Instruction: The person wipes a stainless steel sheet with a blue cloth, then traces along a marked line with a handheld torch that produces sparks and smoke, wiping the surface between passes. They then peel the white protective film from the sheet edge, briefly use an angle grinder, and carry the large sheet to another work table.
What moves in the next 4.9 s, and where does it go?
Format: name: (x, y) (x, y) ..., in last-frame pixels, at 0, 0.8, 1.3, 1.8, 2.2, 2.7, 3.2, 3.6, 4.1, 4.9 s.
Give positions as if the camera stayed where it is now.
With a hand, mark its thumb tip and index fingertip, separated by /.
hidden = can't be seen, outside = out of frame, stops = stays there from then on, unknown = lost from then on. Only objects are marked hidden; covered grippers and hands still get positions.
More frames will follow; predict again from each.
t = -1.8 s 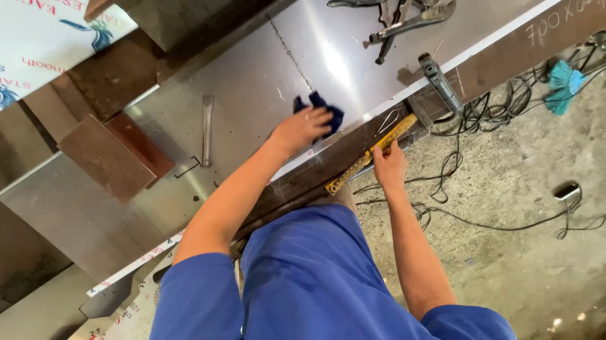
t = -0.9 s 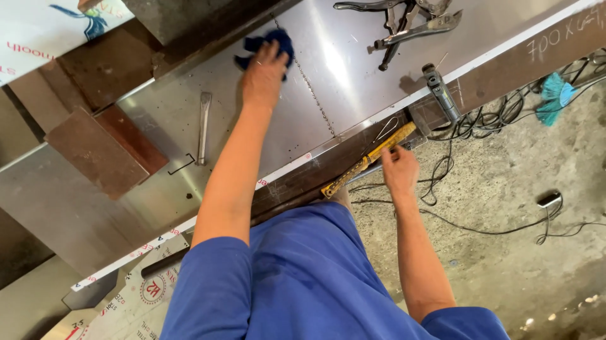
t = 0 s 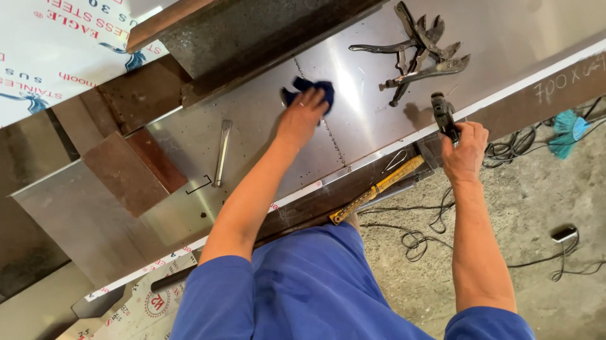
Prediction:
dark blue cloth: (311, 95) (261, 114) stops
black welding torch (electrode holder): (445, 119) (319, 99) (299, 87) (299, 88) (300, 89) (299, 91) (305, 108) (317, 125) (321, 114) (319, 112)
left hand: (315, 113)/(320, 100) (313, 122)/(321, 121) (298, 111)/(303, 109) (296, 111)/(300, 110) (296, 112)/(300, 111) (295, 113)/(300, 112) (299, 128)/(304, 127) (314, 141)/(317, 143) (314, 131)/(317, 133) (311, 130)/(314, 131)
right hand: (447, 134)/(457, 126) (327, 117)/(335, 100) (305, 100)/(315, 83) (303, 100)/(314, 89) (304, 100)/(314, 91) (304, 99)/(314, 86) (313, 125)/(321, 104) (328, 151)/(331, 124) (328, 135)/(334, 114) (326, 135)/(333, 114)

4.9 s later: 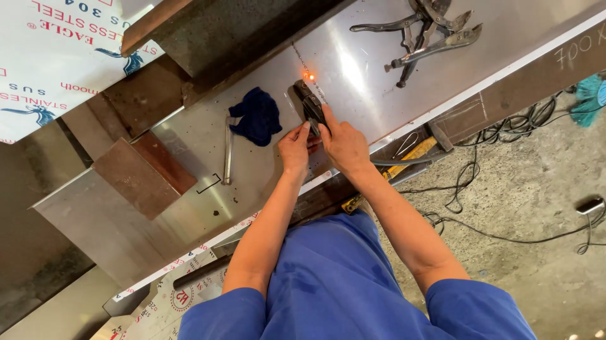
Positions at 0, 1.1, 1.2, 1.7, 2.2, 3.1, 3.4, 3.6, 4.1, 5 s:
black welding torch (electrode holder): (311, 105) (319, 123) (320, 125) (322, 126) (324, 125) (328, 129) stops
left hand: (306, 124)/(310, 125) (313, 140)/(315, 144) (315, 141)/(316, 144) (317, 141)/(318, 145) (317, 141)/(318, 144) (320, 144)/(320, 148) (320, 146)/(321, 148) (320, 147)/(319, 149) (320, 147)/(319, 152) (319, 150)/(318, 154)
right hand: (320, 129)/(325, 105) (328, 147)/(333, 122) (328, 149)/(334, 125) (331, 148)/(338, 126) (333, 146)/(339, 126) (336, 149)/(342, 129) stops

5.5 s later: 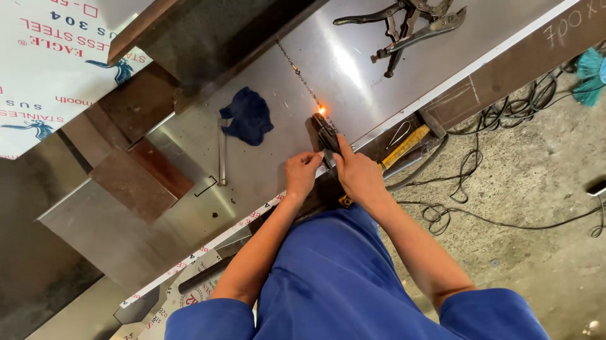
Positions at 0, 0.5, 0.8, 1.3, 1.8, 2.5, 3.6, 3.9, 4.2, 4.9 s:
dark blue cloth: (247, 116) (247, 116) (247, 116) (247, 116) (246, 83) (282, 63) (315, 84) (295, 92) (276, 59) (320, 83)
black welding torch (electrode holder): (326, 135) (324, 135) (325, 138) (328, 136) (342, 116) (472, 66) (485, 2) (441, 28) (463, 36) (511, 44)
left hand: (321, 153)/(319, 156) (319, 154)/(317, 158) (318, 154)/(318, 157) (302, 140)/(298, 137) (261, 103)/(254, 80) (287, 82)/(287, 59) (315, 116)/(320, 98) (304, 118)/(308, 101) (293, 79)/(290, 60) (322, 101)/(341, 90)
right hand: (335, 156)/(341, 135) (333, 154)/(339, 134) (334, 154)/(340, 136) (337, 159)/(343, 132) (342, 144)/(354, 123) (450, 95)/(470, 80) (465, 36)/(484, 22) (440, 53)/(452, 37) (461, 64)/(475, 44) (473, 114)/(484, 108)

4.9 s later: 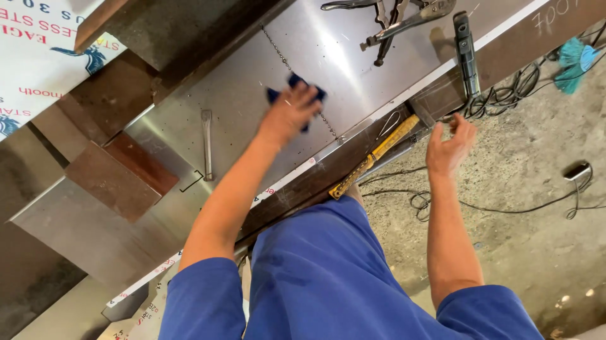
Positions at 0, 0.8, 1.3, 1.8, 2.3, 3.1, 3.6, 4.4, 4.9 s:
dark blue cloth: (296, 99) (280, 74) (302, 97) (293, 117) (258, 119) (238, 137) stops
black welding torch (electrode holder): (467, 55) (467, 55) (467, 55) (466, 47) (431, 55) (327, 135) (326, 135) stops
left hand: (298, 113)/(316, 102) (302, 78)/(298, 60) (316, 108)/(323, 96) (310, 133)/(314, 117) (280, 122)/(274, 107) (325, 150)/(328, 151) (322, 147)/(327, 153) (320, 149)/(325, 157) (318, 150)/(324, 158)
right hand: (442, 122)/(452, 116) (453, 118)/(461, 113) (458, 110)/(468, 102) (464, 76)/(476, 66) (450, 88)/(453, 66) (348, 150)/(347, 133) (346, 150)/(345, 133) stops

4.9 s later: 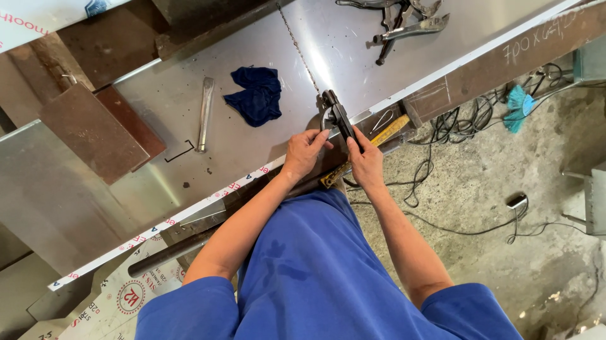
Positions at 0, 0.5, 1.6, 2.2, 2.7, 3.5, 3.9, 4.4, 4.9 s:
black welding torch (electrode holder): (338, 117) (334, 117) (331, 120) (331, 118) (332, 119) (313, 116) (307, 115) stops
left hand: (327, 132)/(328, 143) (323, 133)/(325, 145) (322, 135)/(325, 147) (321, 137)/(320, 148) (323, 137)/(321, 142) (299, 137)/(299, 132) stops
right hand: (348, 138)/(350, 124) (346, 139)/(349, 124) (345, 140)/(347, 126) (345, 141)/(347, 128) (346, 141)/(348, 127) (316, 155)/(323, 128) (311, 150)/(316, 123) (312, 151)/(318, 125) (313, 153)/(319, 126)

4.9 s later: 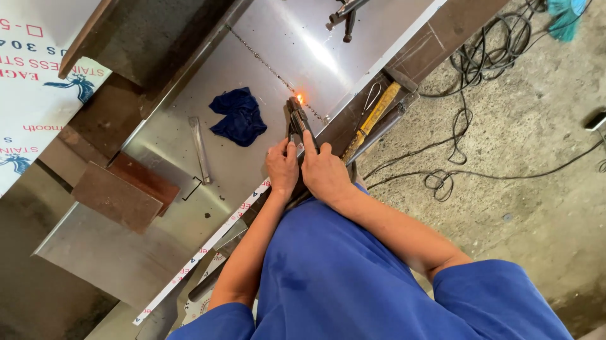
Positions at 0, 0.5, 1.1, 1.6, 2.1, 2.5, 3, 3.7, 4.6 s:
black welding torch (electrode holder): (297, 120) (296, 124) (294, 124) (294, 124) (299, 125) (300, 128) stops
right hand: (306, 159)/(309, 131) (301, 162)/(309, 132) (300, 164)/(305, 134) (300, 164)/(304, 134) (302, 166)/(308, 135) (301, 171)/(312, 138) (302, 170)/(313, 140) (300, 174)/(311, 141) (297, 173)/(308, 142)

